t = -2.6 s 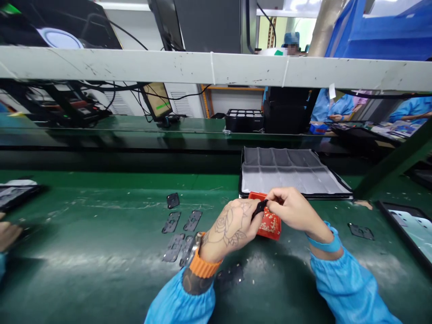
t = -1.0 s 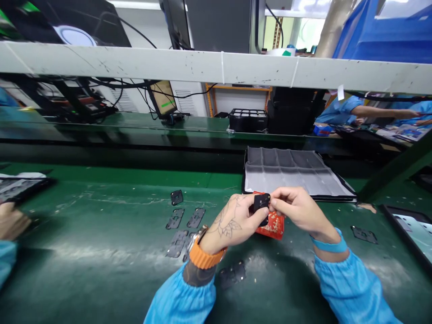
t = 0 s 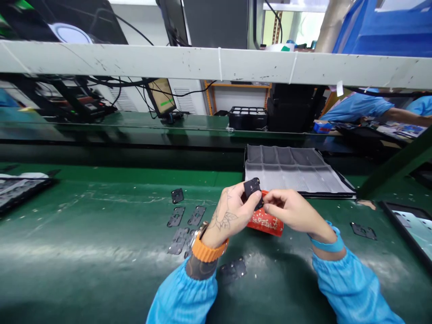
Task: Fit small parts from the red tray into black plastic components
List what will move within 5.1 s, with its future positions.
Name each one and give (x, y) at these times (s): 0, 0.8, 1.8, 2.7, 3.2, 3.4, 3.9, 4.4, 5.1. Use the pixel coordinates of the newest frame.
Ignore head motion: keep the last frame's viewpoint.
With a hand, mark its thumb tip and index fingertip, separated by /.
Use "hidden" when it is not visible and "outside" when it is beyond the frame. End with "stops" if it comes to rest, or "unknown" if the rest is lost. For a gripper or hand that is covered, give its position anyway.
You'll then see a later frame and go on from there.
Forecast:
black plastic component: (253, 192) (257, 194) (253, 144) stops
black plastic component: (233, 271) (233, 271) hidden (234, 272) (263, 185) (268, 181) (260, 185) (261, 188) (253, 180)
left hand: (259, 193)/(254, 204) (261, 196)/(261, 201) (246, 199)/(248, 194) (231, 285)/(228, 272) (273, 193)/(274, 190) (277, 184)/(280, 177) (265, 178)/(276, 182) (267, 178)/(277, 181) (255, 179)/(257, 185)
right hand: (266, 207)/(266, 212) (265, 202)/(271, 210) (250, 144)/(252, 143) unknown

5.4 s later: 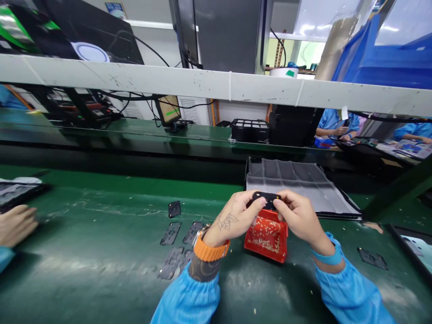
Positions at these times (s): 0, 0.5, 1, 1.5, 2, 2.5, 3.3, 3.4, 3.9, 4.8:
left hand: (266, 199)/(264, 211) (264, 192)/(267, 191) (263, 192)/(269, 192) (267, 195)/(270, 192) stops
right hand: (274, 199)/(272, 201) (276, 199)/(275, 204) (277, 199)/(277, 204) stops

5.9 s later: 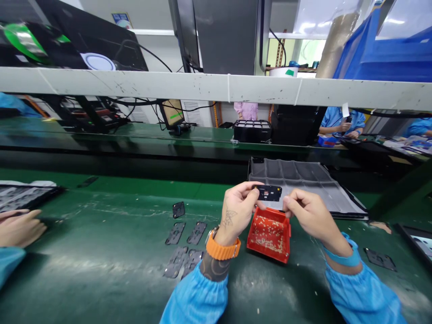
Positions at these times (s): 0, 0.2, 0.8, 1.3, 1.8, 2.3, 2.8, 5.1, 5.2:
black plastic component: (268, 193) (272, 196) (271, 196) (270, 198) (273, 199) (274, 198) (275, 198) (273, 201) (269, 199)
left hand: (261, 189)/(264, 186) (265, 193)/(269, 189) (264, 193)/(268, 191) (263, 192)/(267, 191) (269, 193)/(271, 192) (268, 193)/(270, 191) (271, 195)/(273, 191) (281, 202)/(283, 194) (275, 196)/(277, 197)
right hand: (283, 197)/(287, 211) (283, 196)/(288, 200) (283, 196)/(287, 197) (282, 198)/(288, 199) (283, 197)/(283, 199) (281, 199)/(281, 194) (284, 195)/(284, 198) unknown

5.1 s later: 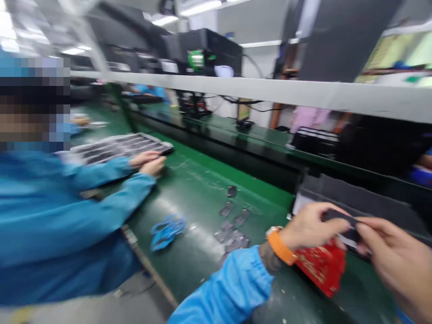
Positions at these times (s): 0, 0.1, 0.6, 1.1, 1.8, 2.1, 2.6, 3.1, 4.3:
black plastic component: (341, 222) (335, 218) (337, 217) (333, 219) (339, 226) (335, 235) (333, 232) (332, 233) (340, 241)
left hand: (354, 228)/(355, 221) (346, 218)/(346, 220) (353, 218)/(354, 218) (350, 219)/(353, 218) (350, 228)/(357, 234) (341, 236)/(345, 246) (338, 236)/(329, 241) (337, 234)/(326, 239) (341, 244)/(336, 250)

